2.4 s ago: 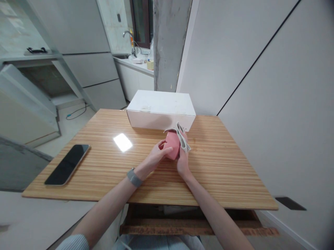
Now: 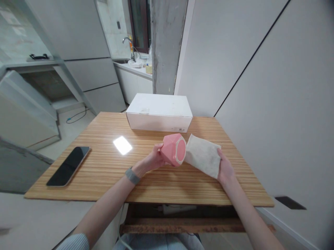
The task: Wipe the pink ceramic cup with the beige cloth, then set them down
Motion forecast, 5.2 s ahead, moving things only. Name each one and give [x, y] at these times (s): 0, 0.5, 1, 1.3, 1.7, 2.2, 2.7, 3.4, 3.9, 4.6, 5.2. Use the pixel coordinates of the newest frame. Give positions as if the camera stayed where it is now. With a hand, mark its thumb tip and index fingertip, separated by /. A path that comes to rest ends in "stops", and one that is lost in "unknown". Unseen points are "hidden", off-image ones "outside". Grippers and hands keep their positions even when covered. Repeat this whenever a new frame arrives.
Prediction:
pink ceramic cup: [174, 149] [199, 147] [214, 139] [218, 139] [214, 138] stops
beige cloth: [203, 156] [227, 170] [226, 173] [225, 173] [229, 174] stops
left hand: [164, 144]/[175, 149] [198, 145]/[196, 140] [222, 144]/[214, 132] [229, 144]/[216, 132] [213, 141]/[207, 133] [152, 167]/[151, 172] [151, 170]/[148, 178] stops
right hand: [214, 150]/[206, 148] [232, 162]/[237, 155] [234, 167]/[238, 160] [234, 168]/[237, 161] [242, 165]/[243, 158] [181, 167]/[181, 173] [180, 176]/[181, 182] stops

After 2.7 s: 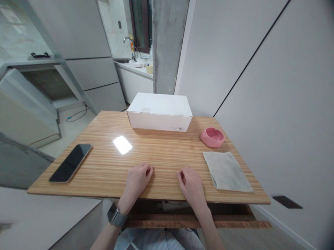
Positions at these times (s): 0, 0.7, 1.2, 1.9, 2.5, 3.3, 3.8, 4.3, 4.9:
pink ceramic cup: [212, 138] [212, 138] [212, 138] [212, 138] [212, 138] [217, 137] [189, 135] [126, 133] [126, 133]
beige cloth: [226, 172] [226, 172] [226, 172] [226, 172] [226, 172] [226, 172] [226, 172] [226, 172] [218, 171]
left hand: [151, 167]/[148, 175] [152, 167]/[148, 176] [152, 167]/[148, 175] [152, 167]/[149, 175] [152, 168]/[149, 174] [227, 148]/[216, 126] [194, 139]/[180, 124] [136, 135]/[120, 128] [181, 161]/[178, 151]
right hand: [179, 173]/[181, 179] [179, 172]/[180, 179] [178, 173]/[180, 178] [178, 173]/[180, 179] [179, 173]/[180, 179] [182, 175]/[182, 181] [182, 175]/[182, 183] [186, 176]/[186, 180] [212, 182]/[210, 176]

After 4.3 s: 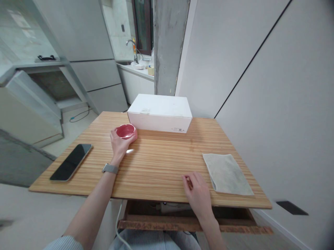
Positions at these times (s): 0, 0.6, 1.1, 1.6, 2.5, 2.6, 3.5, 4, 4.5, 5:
beige cloth: [226, 174] [217, 173] [140, 171] [114, 170] [108, 169] stops
left hand: [135, 136]/[120, 128] [180, 162]/[177, 152] [135, 173]/[138, 161] [109, 168]/[102, 159] [144, 167]/[142, 174] [145, 167]/[143, 174] [147, 169]/[145, 176] stops
right hand: [185, 177]/[185, 181] [211, 185]/[209, 178] [188, 189]/[185, 181] [185, 182]/[184, 183] [179, 175]/[181, 182] stops

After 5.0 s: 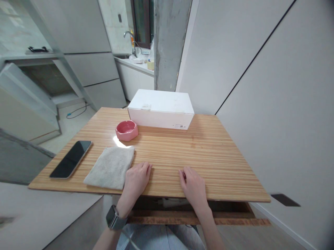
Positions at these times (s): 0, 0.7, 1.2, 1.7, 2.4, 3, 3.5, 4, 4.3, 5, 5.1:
pink ceramic cup: [127, 131] [127, 131] [131, 129] [145, 131] [163, 133] [163, 133] [163, 133] [164, 133] [170, 135] [163, 145] [160, 143]
beige cloth: [111, 167] [111, 167] [111, 167] [111, 167] [108, 162] [145, 167] [179, 171] [187, 163] [187, 134] [171, 134] [169, 136]
left hand: [150, 166]/[147, 171] [145, 146]/[142, 150] [140, 128]/[128, 123] unknown
right hand: [181, 171]/[183, 178] [181, 172]/[183, 179] [181, 172]/[183, 179] [182, 172]/[183, 179] [182, 172]/[183, 179] [181, 172]/[176, 178] [188, 162]/[183, 164] [198, 157]/[194, 155] [190, 132]/[187, 131] [173, 147]/[166, 136] [169, 149]/[163, 138]

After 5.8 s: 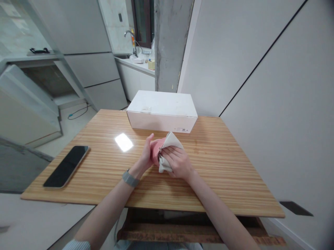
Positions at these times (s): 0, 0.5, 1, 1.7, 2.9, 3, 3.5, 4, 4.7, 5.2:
pink ceramic cup: [158, 151] [167, 144] [158, 157] [160, 154] [166, 152] [170, 147] [162, 154] [171, 150] [165, 158] [173, 151]
beige cloth: [169, 151] [178, 143] [170, 154] [172, 154] [178, 150] [181, 147] [174, 154] [182, 150] [176, 156] [184, 151]
left hand: [157, 135]/[169, 141] [168, 145]/[172, 143] [163, 141]/[169, 145] [161, 139]/[169, 144] [167, 143]/[172, 143] [169, 146]/[174, 142] [163, 142]/[168, 145] [170, 151]/[174, 149] [168, 145]/[172, 150] [169, 149]/[174, 146]
right hand: [165, 166]/[159, 151] [173, 153]/[167, 145] [164, 170]/[158, 158] [165, 170]/[160, 158] [172, 165]/[167, 156] [175, 162]/[170, 154] [168, 170]/[163, 158] [176, 166]/[170, 156] [169, 172]/[164, 160] [179, 171]/[172, 157]

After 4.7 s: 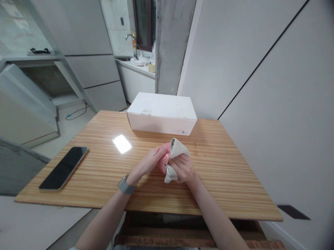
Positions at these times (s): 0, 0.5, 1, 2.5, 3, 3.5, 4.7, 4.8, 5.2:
pink ceramic cup: [165, 160] [172, 153] [166, 156] [173, 154] [162, 163] [171, 154] [166, 157] [165, 158] [177, 152]
beige cloth: [176, 158] [184, 154] [177, 157] [185, 155] [175, 162] [182, 155] [178, 158] [177, 159] [188, 153]
left hand: [167, 147]/[172, 152] [169, 151]/[173, 148] [164, 144]/[172, 148] [165, 156]/[173, 149] [167, 148]/[173, 152] [168, 153]/[173, 147] unknown
right hand: [169, 175]/[164, 162] [179, 173]/[171, 159] [170, 175]/[165, 161] [180, 173]/[173, 160] [168, 178]/[163, 167] [176, 172]/[171, 160] [172, 175]/[167, 161] [170, 176]/[166, 162] [182, 170]/[177, 161]

